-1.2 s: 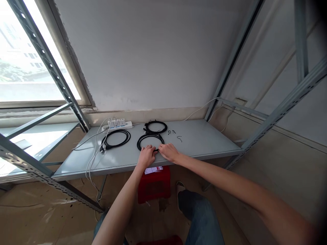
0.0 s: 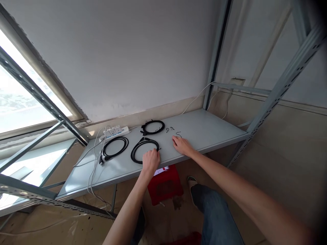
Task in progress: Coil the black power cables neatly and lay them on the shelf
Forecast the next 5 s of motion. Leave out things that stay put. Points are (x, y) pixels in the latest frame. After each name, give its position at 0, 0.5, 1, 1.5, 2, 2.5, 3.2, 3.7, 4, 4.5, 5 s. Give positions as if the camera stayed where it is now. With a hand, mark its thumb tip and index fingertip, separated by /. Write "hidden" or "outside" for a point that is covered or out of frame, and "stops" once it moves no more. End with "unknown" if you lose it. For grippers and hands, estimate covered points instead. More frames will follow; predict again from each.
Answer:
black twist tie: (178, 134) (178, 134) (178, 134) (178, 134) (178, 134) (163, 143) (148, 149) (152, 150) (153, 147) stops
left hand: (158, 151)/(156, 152) (145, 166)/(146, 160) (155, 156)/(154, 152) (156, 156)/(152, 156) (148, 156)/(151, 158) (149, 156)/(150, 158) (149, 156)/(149, 157) (144, 159)/(146, 157) (142, 158)/(144, 156) (152, 161)/(146, 156) (152, 159)/(149, 157)
right hand: (174, 142)/(173, 143) (175, 142)/(174, 143) (176, 143)/(175, 143) (177, 140)/(176, 140) (179, 136)/(179, 136) (168, 143)/(163, 139) (152, 150)/(150, 152) (157, 145)/(155, 147) stops

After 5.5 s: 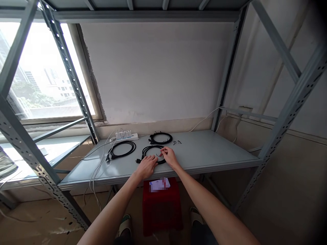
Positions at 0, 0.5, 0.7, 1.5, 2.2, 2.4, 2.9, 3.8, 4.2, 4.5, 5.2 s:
black twist tie: (160, 154) (161, 154) (160, 155) (158, 157) (157, 157) (157, 158) (157, 160) (156, 161) hidden hidden hidden
right hand: (162, 151)/(161, 152) (162, 152)/(160, 152) (161, 153)/(160, 154) (159, 156)/(158, 156) (158, 156)/(156, 156) (158, 156)/(156, 157) (157, 158)/(157, 157) (157, 160)/(157, 163) (160, 160)/(156, 161) (156, 157)/(154, 159) (156, 162)/(155, 158)

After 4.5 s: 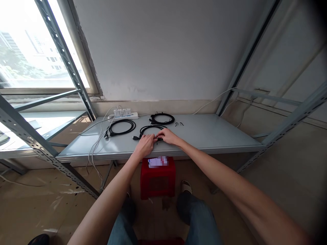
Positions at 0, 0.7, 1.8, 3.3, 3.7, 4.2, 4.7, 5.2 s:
right hand: (157, 137)/(155, 139) (156, 142)/(155, 138) (159, 137)/(160, 137) (159, 139)/(159, 136) (158, 137)/(161, 136) (160, 137)/(161, 138) stops

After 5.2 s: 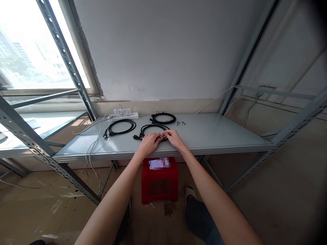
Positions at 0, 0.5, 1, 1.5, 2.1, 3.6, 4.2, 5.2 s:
black twist tie: (162, 136) (158, 137) (157, 136) (156, 137) (156, 137) (158, 137) stops
right hand: (161, 132)/(162, 137) (159, 137)/(160, 136) (159, 137)/(159, 136) (154, 138)/(157, 142) (156, 139)/(153, 140) (160, 137)/(158, 136) (155, 136)/(157, 137) (156, 139)/(156, 135)

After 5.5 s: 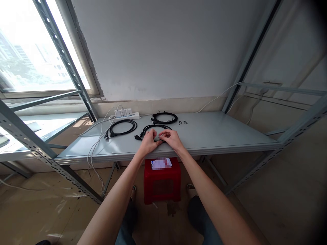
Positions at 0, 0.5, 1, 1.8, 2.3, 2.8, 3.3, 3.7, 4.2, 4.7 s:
left hand: (161, 141)/(157, 137) (161, 140)/(160, 142) (160, 139)/(160, 140) (158, 136)/(159, 139) (152, 139)/(158, 138) (154, 138)/(156, 137) (160, 143)/(163, 138) (164, 141)/(164, 138) stops
right hand: (158, 137)/(159, 136) (158, 136)/(159, 136) (163, 136)/(158, 133) (163, 139)/(159, 140) (160, 137)/(162, 140) (163, 139)/(164, 143) (169, 140)/(167, 145) (168, 141)/(167, 140) (170, 140)/(171, 142) (171, 137)/(172, 138)

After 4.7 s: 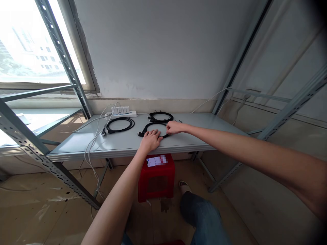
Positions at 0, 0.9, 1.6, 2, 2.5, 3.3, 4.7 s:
right hand: (169, 134)/(169, 135) (167, 137)/(168, 136) (169, 136)/(164, 137) (169, 134)/(162, 137) (168, 135)/(167, 137) unknown

